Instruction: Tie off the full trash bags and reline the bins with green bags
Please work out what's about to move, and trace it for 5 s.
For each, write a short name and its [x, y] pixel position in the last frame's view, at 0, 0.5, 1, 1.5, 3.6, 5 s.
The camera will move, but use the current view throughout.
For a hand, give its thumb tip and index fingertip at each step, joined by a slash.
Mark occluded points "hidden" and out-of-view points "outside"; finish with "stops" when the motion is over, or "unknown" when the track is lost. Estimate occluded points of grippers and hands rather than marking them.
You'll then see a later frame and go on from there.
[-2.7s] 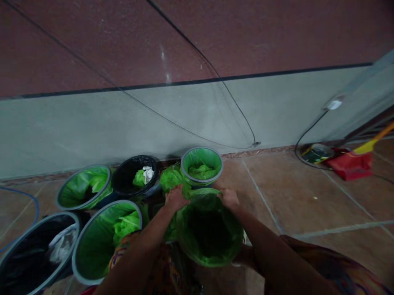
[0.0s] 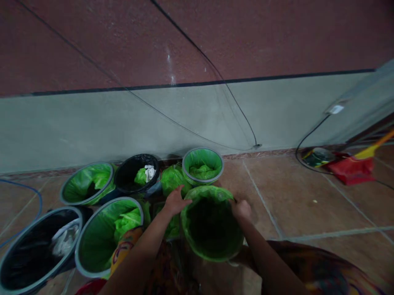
left hand: [190, 201]/[184, 187] [201, 187]/[201, 185] [196, 194]/[195, 196] [191, 203]/[182, 189] [185, 209]/[181, 201] [181, 215]/[179, 214]
right hand: [230, 200]/[231, 200] [218, 190]/[216, 185] [214, 194]/[215, 197] [211, 195]/[209, 184] unknown

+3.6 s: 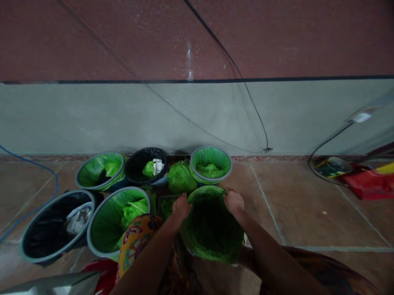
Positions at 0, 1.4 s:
left hand: [190, 204]/[186, 196] [186, 209]/[184, 208]

